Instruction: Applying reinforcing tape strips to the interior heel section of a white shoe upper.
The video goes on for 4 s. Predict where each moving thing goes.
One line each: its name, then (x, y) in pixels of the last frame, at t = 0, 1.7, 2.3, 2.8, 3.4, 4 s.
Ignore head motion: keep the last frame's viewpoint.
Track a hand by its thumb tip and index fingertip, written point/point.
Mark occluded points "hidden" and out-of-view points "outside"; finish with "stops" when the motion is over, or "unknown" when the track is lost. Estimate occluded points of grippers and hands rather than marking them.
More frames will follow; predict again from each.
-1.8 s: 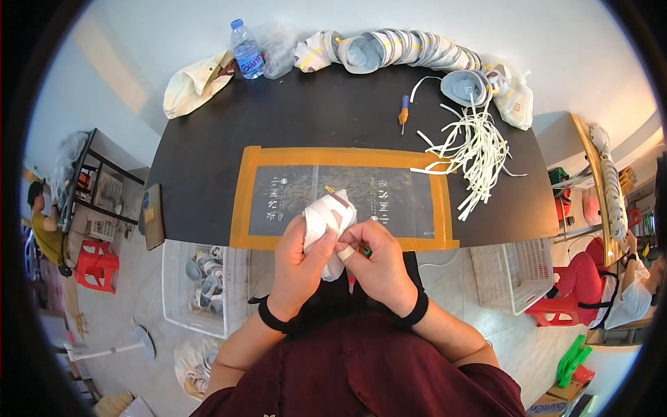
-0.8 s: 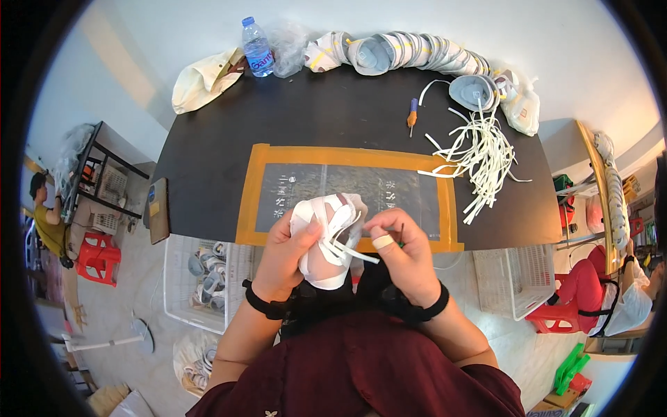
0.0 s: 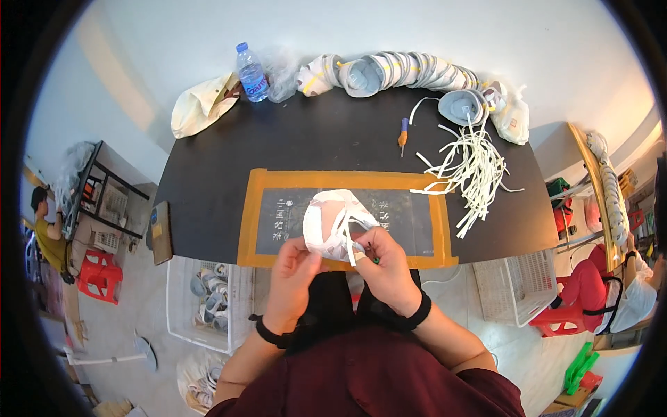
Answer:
white and pink laced shoe upper: (336, 223) (327, 234) stops
green-handled lacing hook: (372, 253) (364, 246) (366, 252) (373, 252) (371, 252) (351, 265)
left hand: (312, 250)/(317, 241) (328, 263)/(330, 248) (333, 263)/(333, 247) (330, 265)/(330, 247) (335, 264)/(333, 244) (333, 258)/(331, 244)
right hand: (353, 253)/(356, 248) (340, 255)/(338, 245) (341, 253)/(343, 249) (351, 250)/(352, 249) (350, 248)/(351, 249) (355, 273)/(351, 261)

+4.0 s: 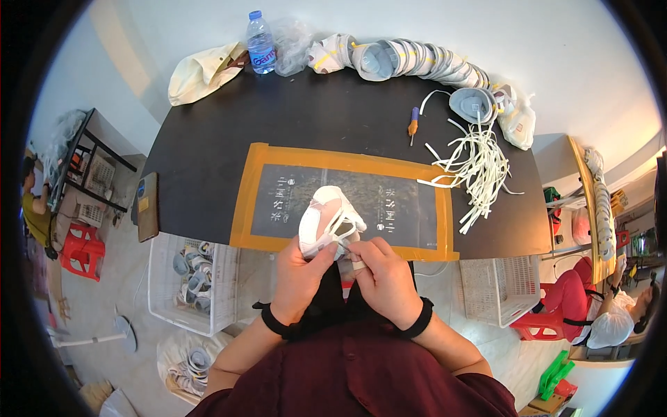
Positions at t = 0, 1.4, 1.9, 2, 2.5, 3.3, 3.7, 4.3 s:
white and pink laced shoe upper: (330, 220) (336, 219) (327, 215) (324, 211) (320, 210) (315, 203) stops
left hand: (334, 245)/(332, 230) (330, 248)/(327, 239) (320, 240)/(317, 226) (319, 235)/(315, 219) (313, 232)/(314, 223) (311, 224)/(312, 215) (312, 223)/(313, 218) (307, 219)/(310, 214)
right hand: (357, 262)/(353, 249) (348, 250)/(348, 243) (332, 248)/(333, 239) (331, 244)/(333, 235) (325, 243)/(321, 238) (322, 223)/(321, 224) (319, 222)/(320, 220) (316, 221)/(318, 217)

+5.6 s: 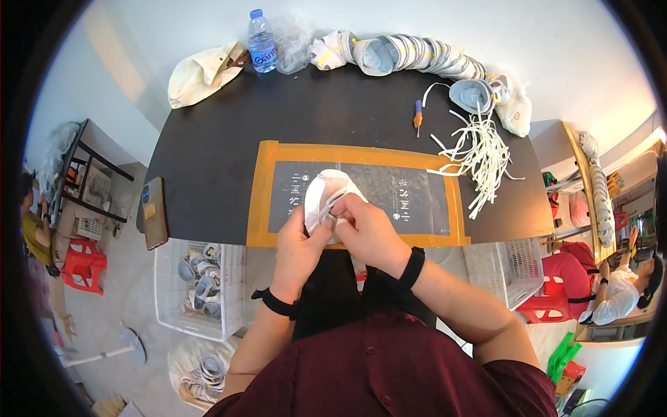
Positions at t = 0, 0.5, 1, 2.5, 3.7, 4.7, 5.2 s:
white and pink laced shoe upper: (331, 197) (337, 200) (334, 201) (326, 196) (324, 196) (339, 217) (350, 224)
green-handled lacing hook: (336, 216) (345, 222) (345, 228) hidden hidden (383, 238) (391, 241)
left hand: (328, 219)/(323, 213) (331, 218)/(329, 211) (327, 217)/(325, 208) (324, 214)/(321, 202) (324, 217)/(324, 208) (333, 236)/(334, 214) (347, 245)/(350, 222)
right hand: (340, 222)/(339, 213) (349, 233)/(344, 215) (350, 232)/(343, 218) (331, 222)/(332, 216) (330, 215)/(333, 211) (380, 244)/(378, 233) (380, 248)/(376, 231)

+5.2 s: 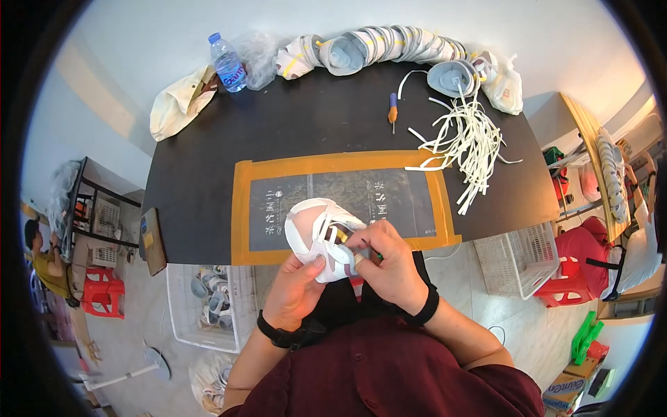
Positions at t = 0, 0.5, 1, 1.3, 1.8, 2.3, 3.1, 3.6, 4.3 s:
white and pink laced shoe upper: (323, 238) (323, 246) (322, 252) (328, 251) (328, 246) (328, 257) (329, 237) (302, 226) (298, 242)
green-handled lacing hook: (367, 251) (364, 260) (361, 264) (366, 267) (379, 260) (380, 255) (379, 230) (378, 214) (388, 247)
left hand: (321, 259)/(325, 235) (324, 264)/(327, 243) (324, 259)/(331, 245) (322, 251)/(333, 240) (317, 252)/(329, 243) (315, 261)/(325, 253) (245, 234)/(307, 211) (297, 257)/(296, 212) (268, 246)/(289, 217)
right hand: (357, 258)/(349, 243) (357, 265)/(341, 247) (352, 269)/(343, 257) (361, 275)/(350, 262) (370, 264)/(360, 255) (363, 259)/(367, 249) (373, 203)/(364, 210) (348, 216)/(352, 220) (356, 242)/(361, 232)

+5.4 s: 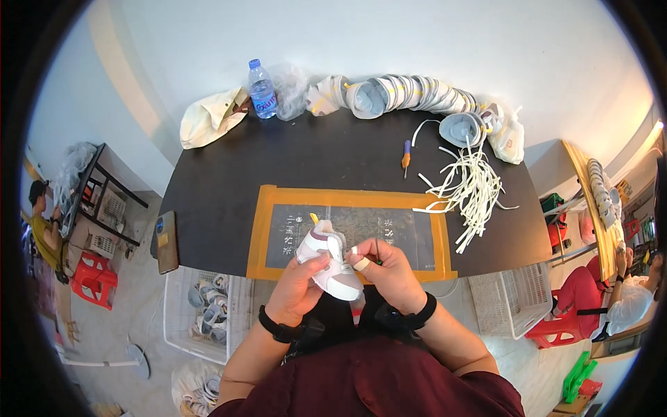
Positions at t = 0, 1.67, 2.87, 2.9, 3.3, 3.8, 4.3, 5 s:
white and pink laced shoe upper: (329, 262) (313, 258) (310, 247) (311, 247) (313, 244) (308, 245) (311, 245) (316, 275)
green-handled lacing hook: (376, 257) (343, 261) (330, 249) (330, 248) (332, 247) (334, 252) (332, 250) (340, 256)
left hand: (325, 258)/(330, 233) (327, 269)/(323, 246) (325, 255)/(325, 243) (325, 255)/(325, 243) (325, 254)/(324, 242) (322, 252)/(322, 242) (323, 253)/(326, 244) (315, 274)/(315, 247)
right hand: (351, 259)/(349, 253) (344, 263)/(345, 257) (344, 264)/(340, 256) (343, 262)/(339, 254) (335, 254)/(334, 247) (339, 256)/(335, 249) (335, 256)/(339, 253) (331, 270)/(321, 262)

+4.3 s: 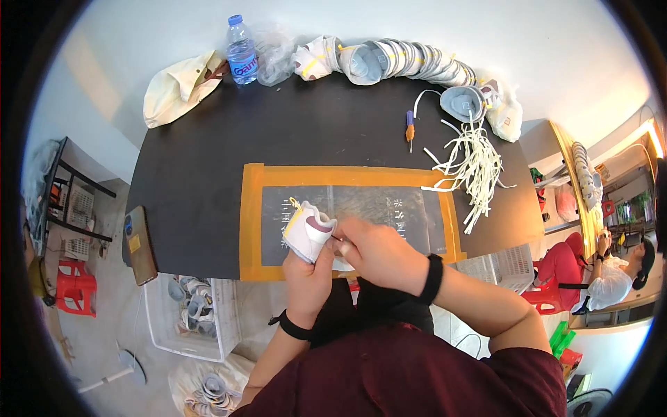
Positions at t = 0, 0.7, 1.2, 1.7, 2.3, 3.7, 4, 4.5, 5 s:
white and pink laced shoe upper: (313, 235) (324, 271) (317, 273) (309, 280) (337, 239) (353, 233) (349, 230) stops
green-handled lacing hook: (339, 240) (349, 247) (359, 243) (368, 238) hidden hidden hidden hidden hidden
left hand: (328, 243)/(330, 232) (325, 271)/(318, 237) (309, 272)/(303, 244) (279, 297)/(288, 265) (349, 280)/(340, 241) (345, 217)/(346, 213) (342, 211)/(343, 206) stops
right hand: (343, 246)/(346, 242) (340, 264)/(328, 255) (320, 255)/(312, 251) (347, 251)/(342, 244) (363, 237)/(361, 233) (363, 257)/(362, 233) (358, 255)/(352, 224) (361, 260)/(359, 229) (361, 258)/(359, 227)

